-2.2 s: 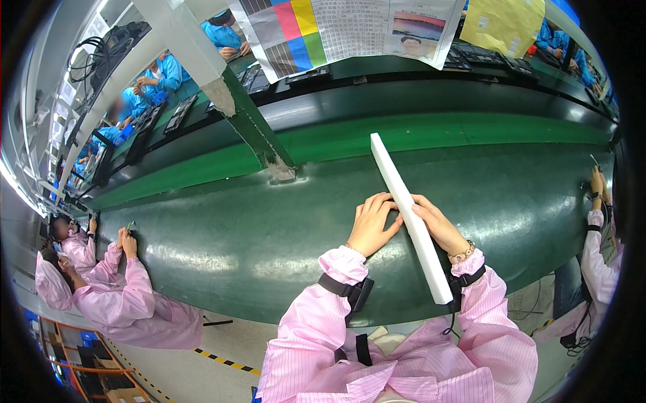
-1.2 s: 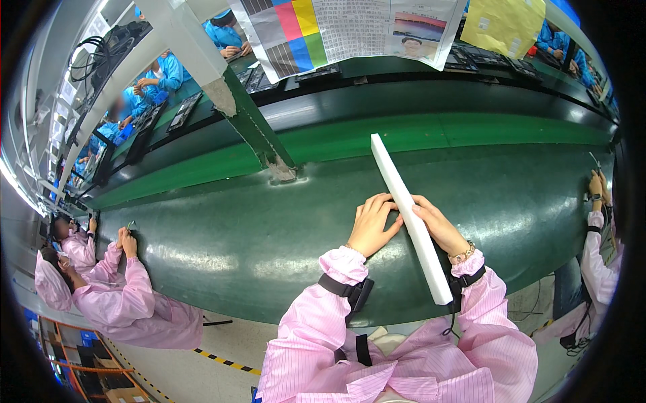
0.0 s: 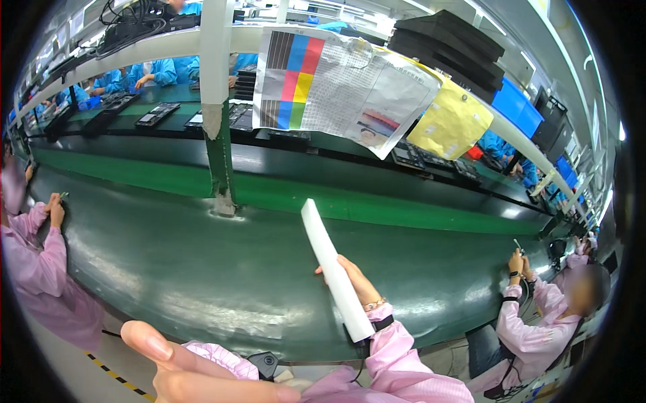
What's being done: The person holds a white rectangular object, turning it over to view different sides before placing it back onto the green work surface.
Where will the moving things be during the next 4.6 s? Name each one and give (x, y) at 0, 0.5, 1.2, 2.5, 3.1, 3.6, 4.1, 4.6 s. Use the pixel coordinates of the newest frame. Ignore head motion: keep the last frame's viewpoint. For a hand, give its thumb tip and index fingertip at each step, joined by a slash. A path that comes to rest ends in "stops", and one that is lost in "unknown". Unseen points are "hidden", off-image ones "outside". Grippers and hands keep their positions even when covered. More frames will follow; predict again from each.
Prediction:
left hand: outside outside outside (323, 243)/(329, 243) stops
right hand: (338, 256)/(325, 261) (339, 257)/(325, 262) (337, 257)/(323, 261) (333, 254)/(322, 251) (333, 255)/(327, 241) stops

